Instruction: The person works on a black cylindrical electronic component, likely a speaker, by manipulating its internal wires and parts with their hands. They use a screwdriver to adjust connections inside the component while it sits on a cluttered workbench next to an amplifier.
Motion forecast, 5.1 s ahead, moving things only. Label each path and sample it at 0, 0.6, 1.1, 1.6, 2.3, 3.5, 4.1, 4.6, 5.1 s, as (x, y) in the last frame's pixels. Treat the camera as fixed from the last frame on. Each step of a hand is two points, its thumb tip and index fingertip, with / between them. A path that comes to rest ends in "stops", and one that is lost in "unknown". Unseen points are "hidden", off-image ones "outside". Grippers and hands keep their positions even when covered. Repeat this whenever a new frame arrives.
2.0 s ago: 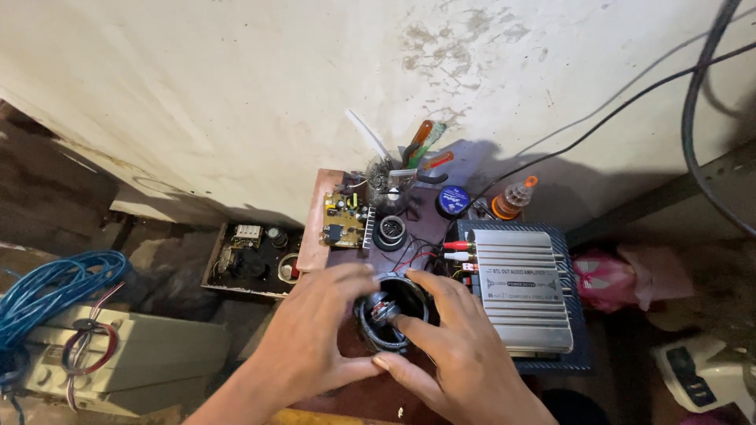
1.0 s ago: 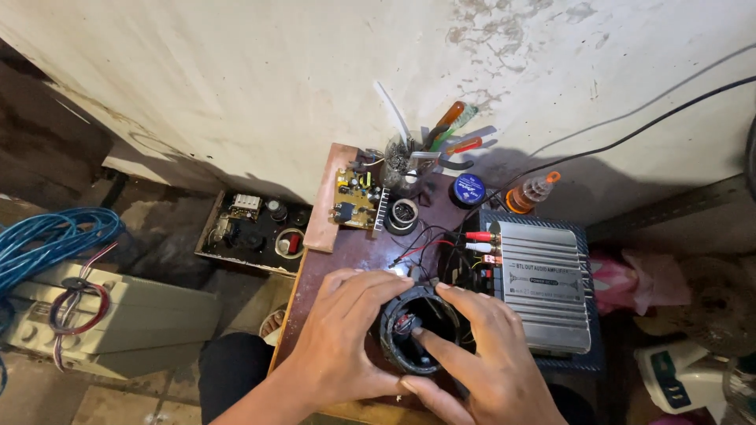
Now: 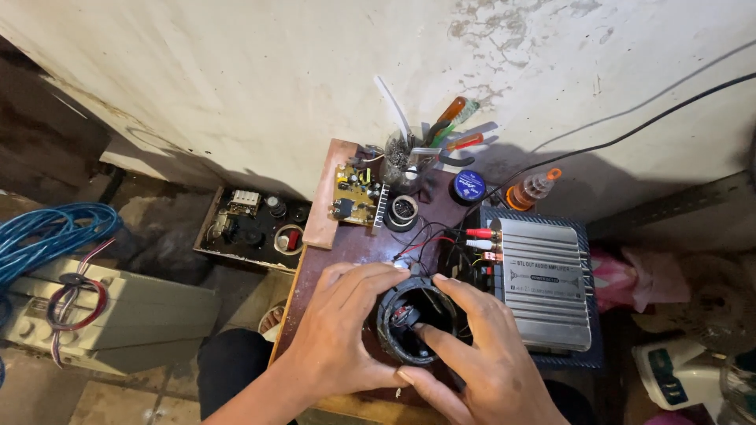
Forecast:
black cylindrical speaker housing: (415, 322) (414, 323) (413, 323) (411, 317) (409, 308) (391, 322) (409, 312) (404, 313) (412, 310)
left hand: (429, 373)/(404, 275) (430, 367)/(404, 275) (433, 372)/(403, 276) (428, 366)/(402, 271) (418, 335)/(407, 255) (419, 360)/(403, 266) (434, 357)/(422, 262) (426, 311)/(408, 294) (398, 307)/(406, 293)
right hand: (406, 372)/(420, 329) (407, 372)/(420, 329) (426, 379)/(443, 311) (483, 346)/(480, 325) (461, 320)/(464, 318) (445, 326)/(447, 314) (455, 313)/(450, 307) (448, 302)/(448, 299) (439, 307)/(448, 306)

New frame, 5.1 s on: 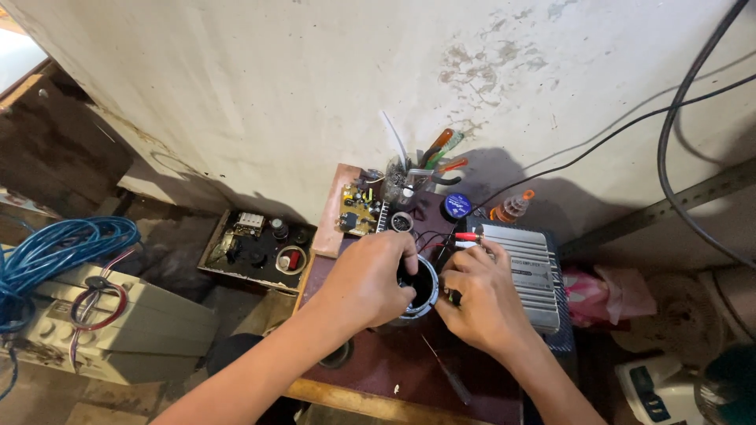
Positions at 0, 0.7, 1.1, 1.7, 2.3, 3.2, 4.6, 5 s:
black cylindrical speaker housing: (413, 290) (408, 288) (411, 287) (399, 289) (402, 304) (410, 308) (403, 311) (402, 312)
left hand: (402, 289)/(408, 276) (378, 271)/(383, 281) (376, 277)/(385, 282) (418, 326)/(387, 249) (432, 337)/(388, 271) (436, 341)/(389, 269) (431, 346)/(399, 274) (428, 346)/(389, 270)

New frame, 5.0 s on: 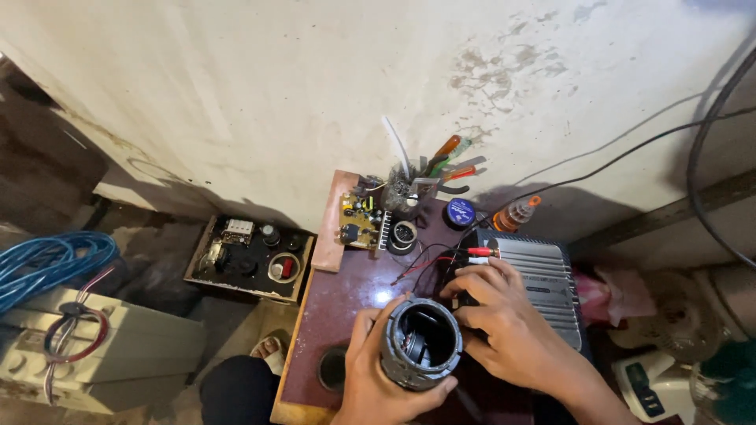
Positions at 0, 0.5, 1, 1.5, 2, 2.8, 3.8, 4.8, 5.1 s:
black cylindrical speaker housing: (421, 342) (422, 344) (417, 341) (416, 342) (418, 344) (422, 349) (417, 353) (418, 360) (419, 363)
left hand: (451, 379)/(405, 297) (451, 383)/(406, 299) (445, 377)/(402, 298) (445, 377)/(402, 298) (446, 380)/(402, 299) (449, 385)/(405, 300) (446, 396)/(406, 311) (448, 411)/(413, 332) (447, 408)/(415, 342)
right hand: (460, 332)/(458, 332) (458, 329)/(455, 331) (451, 332)/(455, 330) (449, 333)/(447, 325) (448, 334)/(449, 332) (453, 338)/(459, 334) (555, 423)/(543, 417) (490, 406)/(483, 400) (489, 407)/(482, 399)

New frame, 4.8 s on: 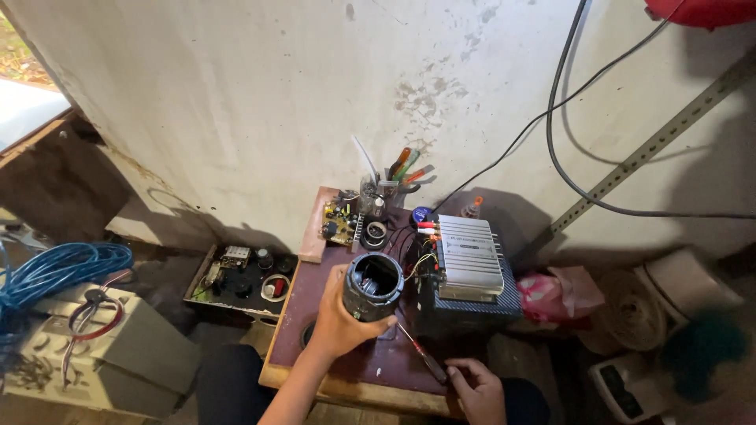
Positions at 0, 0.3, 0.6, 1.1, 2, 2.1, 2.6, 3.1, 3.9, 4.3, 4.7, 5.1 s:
black cylindrical speaker housing: (373, 287) (374, 289) (375, 287) (373, 285) (379, 276) (378, 275) (387, 273) (394, 288) (390, 300) (379, 296) stops
left hand: (396, 320)/(371, 270) (396, 320)/(371, 275) (396, 321)/(374, 274) (394, 322)/(373, 270) (394, 309)/(382, 254) (394, 308)/(380, 252) (384, 267)/(370, 256) (385, 254)/(385, 262) (391, 282)/(383, 275) (378, 246)/(383, 259) (373, 252)/(381, 257) (387, 261)/(384, 270)
right hand: (452, 368)/(446, 364) (452, 369)/(446, 364) (453, 366)/(448, 361) (456, 366)/(451, 361) (451, 366)/(446, 355) (449, 356)/(441, 347) (431, 328)/(421, 317) (394, 297)/(396, 268) (395, 294)/(399, 274) (388, 296)/(395, 270) stops

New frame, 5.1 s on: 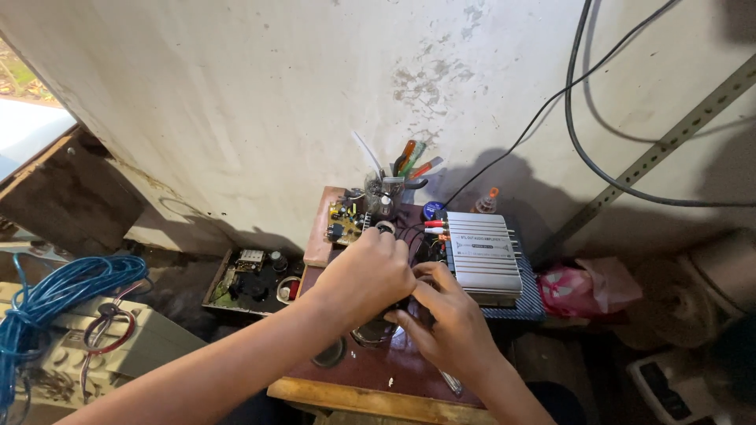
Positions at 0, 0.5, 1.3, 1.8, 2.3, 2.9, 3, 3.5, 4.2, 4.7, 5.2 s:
black cylindrical speaker housing: (380, 319) (387, 313) (384, 299) (383, 309) (386, 294) (382, 293) (383, 293) (388, 282) (388, 275) (383, 271) (386, 267)
left hand: (389, 272)/(386, 282) (365, 276)/(376, 287) (365, 271)/(364, 277) (374, 270)/(377, 282) (370, 269)/(362, 274) (361, 268)/(361, 268) (373, 274)/(373, 271) (371, 276)/(376, 275) (371, 265)/(369, 263) (368, 261)/(361, 267) (373, 255)/(365, 268)
right hand: (390, 316)/(398, 287) (387, 316)/(394, 286) (386, 316)/(395, 291) (387, 315)/(396, 288) (392, 310)/(401, 288) (392, 313)/(398, 281) (391, 311)/(398, 282) (390, 310)/(401, 278) (391, 303)/(406, 268) (412, 307)/(419, 299) (422, 272)/(420, 256)

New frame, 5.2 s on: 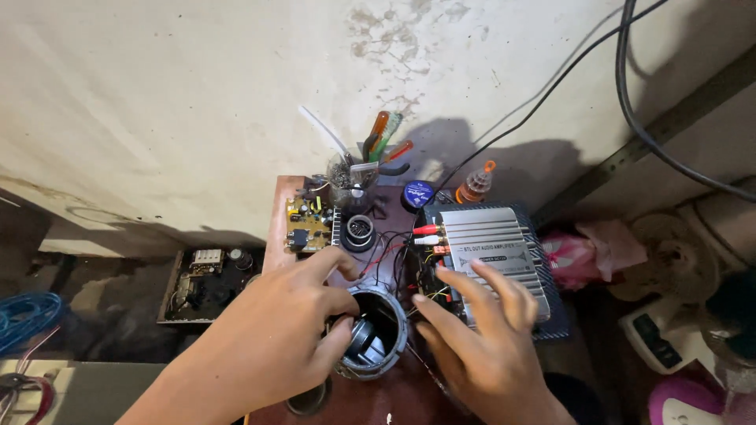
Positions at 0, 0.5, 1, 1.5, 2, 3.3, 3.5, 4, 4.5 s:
black cylindrical speaker housing: (372, 333) (366, 331) (366, 331) (356, 333) (350, 336) (356, 336) stops
left hand: (351, 318)/(342, 333) (324, 307)/(360, 302) (284, 301)/(318, 289) (367, 365)/(342, 277) (363, 367)/(337, 277) (362, 369)/(329, 277) stops
right hand: (423, 324)/(418, 302) (416, 314)/(411, 304) (424, 304)/(418, 294) (351, 328)/(355, 322) (365, 310)/(376, 316) (387, 299)/(372, 298) (377, 309)/(369, 307) (370, 310)/(376, 313) (429, 284)/(423, 289)

